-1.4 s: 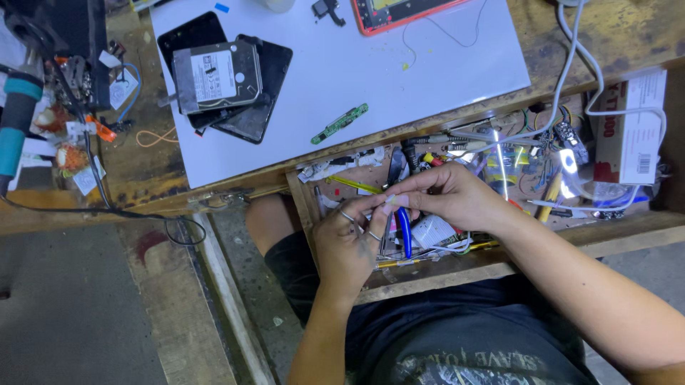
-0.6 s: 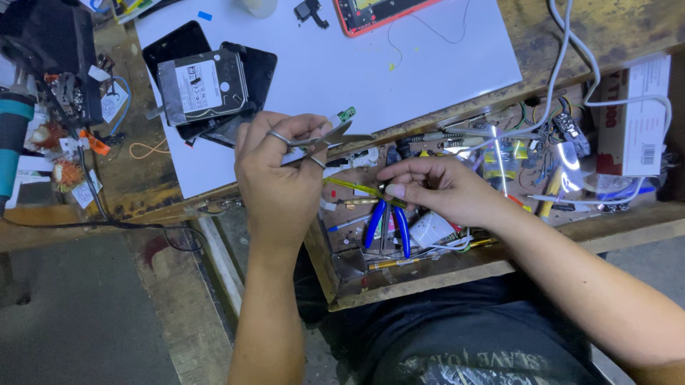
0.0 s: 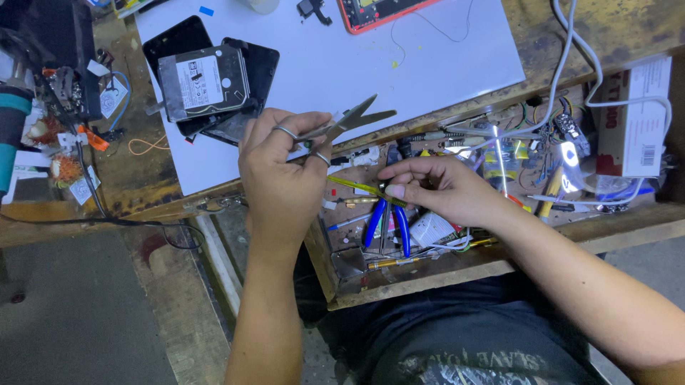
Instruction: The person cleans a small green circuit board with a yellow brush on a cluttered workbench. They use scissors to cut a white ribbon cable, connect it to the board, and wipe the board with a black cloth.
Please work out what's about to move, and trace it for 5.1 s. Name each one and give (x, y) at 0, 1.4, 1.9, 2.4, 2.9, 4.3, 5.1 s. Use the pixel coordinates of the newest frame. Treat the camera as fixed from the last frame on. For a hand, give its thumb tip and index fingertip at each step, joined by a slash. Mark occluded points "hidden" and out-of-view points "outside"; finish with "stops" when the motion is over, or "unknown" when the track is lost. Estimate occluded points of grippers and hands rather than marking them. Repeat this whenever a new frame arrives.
metal scissors: (331, 130) (357, 284) (396, 280) (388, 278) (388, 277) (388, 268) (400, 245)
small white ribbon piece: hidden (415, 231) (430, 219) (424, 230) (418, 231) (414, 219) (417, 200)
left hand: (324, 141)/(325, 119) (409, 243)/(402, 236) (456, 321)/(412, 317) (456, 317)/(411, 316) (452, 314)/(406, 317) (439, 285)/(413, 317) (428, 273)/(403, 309)
right hand: (396, 191)/(382, 179) (435, 237)/(423, 229) (446, 227)/(436, 216) (440, 235)/(430, 224) (435, 235)/(425, 223) (427, 223)/(420, 214) (426, 205)/(419, 197)

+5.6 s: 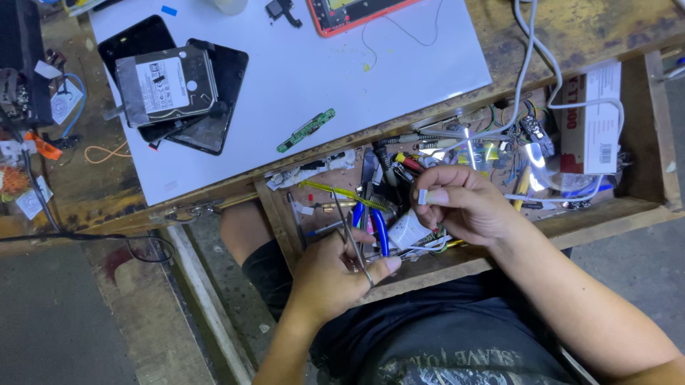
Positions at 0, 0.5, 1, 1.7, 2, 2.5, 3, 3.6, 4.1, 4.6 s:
metal scissors: (352, 240) (379, 242) (371, 245) (363, 228) stops
small white ribbon piece: (423, 197) (406, 249) (399, 233) (406, 240) (408, 239) (387, 239) (296, 207) (298, 250) (390, 259) (392, 266)
small green circuit board: (306, 129) (306, 129) (306, 129) (306, 129) (306, 129) (306, 129) (306, 129) (357, 200) (397, 255) (399, 259)
left hand: (393, 262)/(370, 248) (414, 265)/(390, 261) (404, 263)/(360, 238) (386, 260)/(362, 263) (381, 255)/(367, 247) (381, 254)/(372, 239) (300, 221)/(282, 209) (304, 255)/(287, 254) (385, 268)/(379, 256) (393, 276)/(383, 265)
right hand: (435, 196)/(424, 195) (413, 253)/(407, 242) (407, 238)/(402, 224) (414, 247)/(404, 233) (408, 250)/(406, 237) (395, 242)/(392, 239) (349, 157)/(334, 109) (377, 178)/(377, 162) (422, 245)/(410, 236) (422, 251)/(415, 246)

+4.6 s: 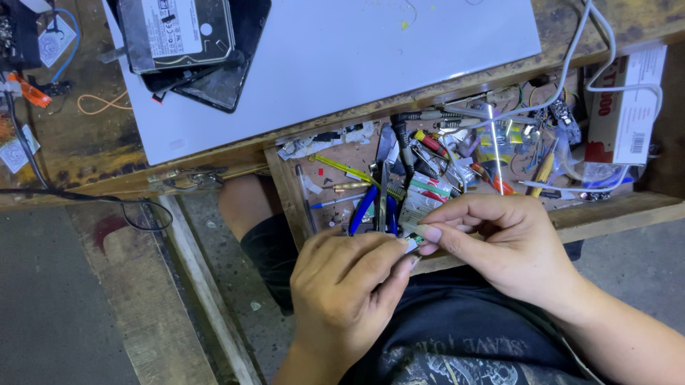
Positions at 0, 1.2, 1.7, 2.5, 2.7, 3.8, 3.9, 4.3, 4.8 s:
small white ribbon piece: (410, 245) (409, 279) (410, 272) (406, 262) (404, 259) (406, 262) (406, 261) (405, 257) (409, 261)
small green circuit board: (415, 240) (412, 274) (408, 264) (409, 259) (407, 256) (410, 259) (410, 258) (410, 255) (404, 256)
left hand: (409, 256)/(402, 243) (405, 278)/(400, 267) (406, 280)/(402, 267) (395, 265)/(390, 257) (392, 262)/(387, 257) (404, 268)/(398, 258) (406, 268)/(396, 257) (411, 268)/(397, 250) (393, 271)/(385, 253)
right hand: (436, 233)/(428, 229) (431, 281)/(423, 263) (435, 272)/(424, 255) (438, 257)/(423, 243) (438, 255)/(422, 241) (430, 260)/(416, 249) (431, 258)/(417, 247) (433, 251)/(420, 238) (442, 256)/(426, 241)

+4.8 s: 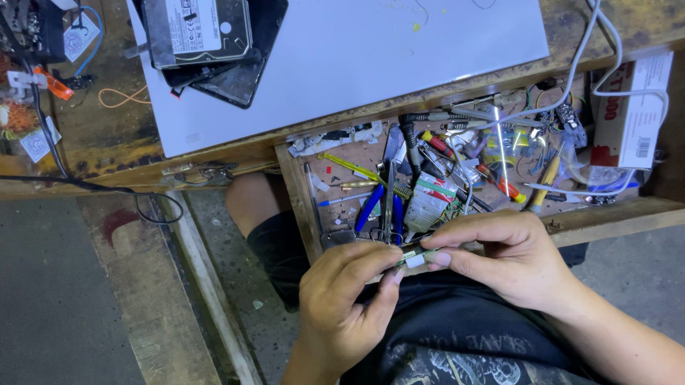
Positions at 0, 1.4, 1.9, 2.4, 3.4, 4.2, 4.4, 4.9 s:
small white ribbon piece: (415, 261) (350, 258) (334, 257) (312, 249) (421, 247) (433, 265) (432, 268) (425, 267)
small green circuit board: (410, 257) (344, 254) (327, 253) (308, 249) (422, 247) (436, 266) stops
laptop hard drive with white label: (196, 27) (196, 27) (184, 12) (226, 5) (453, 273) (452, 298) (453, 297) (446, 298)
left hand: (399, 270)/(393, 252) (332, 279)/(320, 270) (319, 275)/(307, 269) (301, 270)/(286, 262) (402, 269)/(398, 256) (419, 279)/(417, 269) (430, 285)/(421, 268) (414, 270)/(405, 262)
right hand: (447, 257)/(432, 242) (253, 86)/(230, 7) (199, 66)/outside (245, 80)/outside (439, 308)/(444, 237) (462, 268)/(448, 261) (459, 266)/(449, 263) (453, 267)/(445, 266)

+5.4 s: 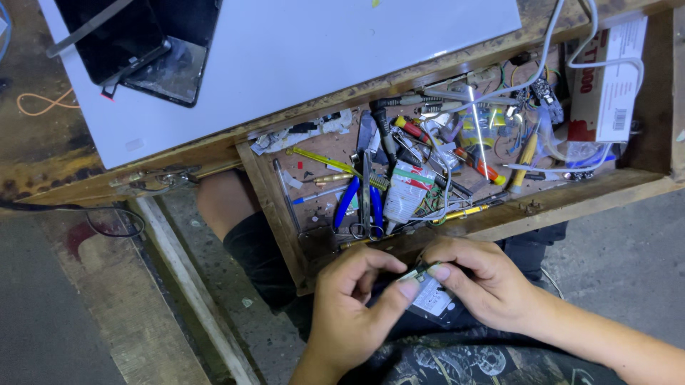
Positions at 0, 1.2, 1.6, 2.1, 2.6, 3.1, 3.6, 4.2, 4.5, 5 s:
small white ribbon piece: (409, 276) (419, 287) (425, 297) (429, 302) (425, 299) (425, 311) (431, 312) (429, 317) (433, 317) (423, 323)
small green circuit board: (414, 274) (422, 288) (427, 298) (422, 298) (428, 299) (425, 312) (425, 314) (424, 318) (425, 319) (419, 326)
laptop hard drive with white label: (433, 295) (462, 286) (489, 278) (501, 294) (498, 291) (491, 274) (474, 289) (479, 293) (471, 299) (475, 298)
left hand: (405, 285)/(392, 272) (420, 300)/(420, 287) (408, 320)/(425, 296) (419, 310)/(418, 304) (429, 319)/(403, 286) (418, 323)/(403, 305) (427, 324)/(415, 308) (419, 325)/(408, 308) (429, 326)/(416, 313) (417, 335)/(404, 316)
right hand: (437, 270)/(430, 266) (464, 302)/(441, 275) (472, 298)/(447, 275) (466, 316)/(451, 289) (468, 310)/(451, 290) (495, 293)/(463, 265) (450, 322)/(449, 316) (455, 320)/(448, 317) (444, 320)/(444, 314) (448, 326)/(449, 315)

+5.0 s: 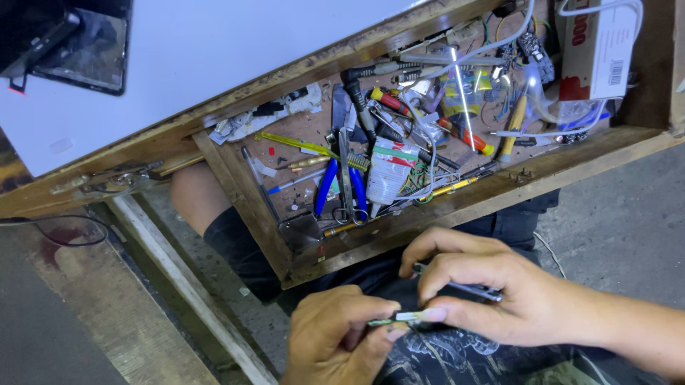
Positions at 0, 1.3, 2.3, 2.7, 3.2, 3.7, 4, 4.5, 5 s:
small white ribbon piece: (409, 317) (416, 274) hidden hidden hidden hidden hidden hidden hidden
small green circuit board: (405, 320) (413, 286) (409, 278) (410, 273) (403, 277) (392, 269) (382, 252) (372, 241) (400, 240)
laptop hard drive with white label: (462, 287) (478, 262) (475, 258) (472, 254) (478, 269) (445, 271) (448, 269) (460, 260) (443, 282)
left hand: (403, 330)/(389, 310) (401, 300)/(388, 283) (399, 294)/(388, 276) (401, 290)/(391, 269) (387, 287)/(381, 268) (381, 280)/(376, 267) (368, 261)/(384, 261) (366, 258)/(382, 254) (390, 258)/(393, 257)
right hand: (435, 318)/(436, 306) (448, 292)/(438, 276) (446, 284)/(434, 271) (450, 278)/(433, 266) (436, 299)/(420, 250) (433, 305)/(408, 253) (452, 319)/(418, 233) (440, 299)/(456, 221) (429, 306)/(421, 237)

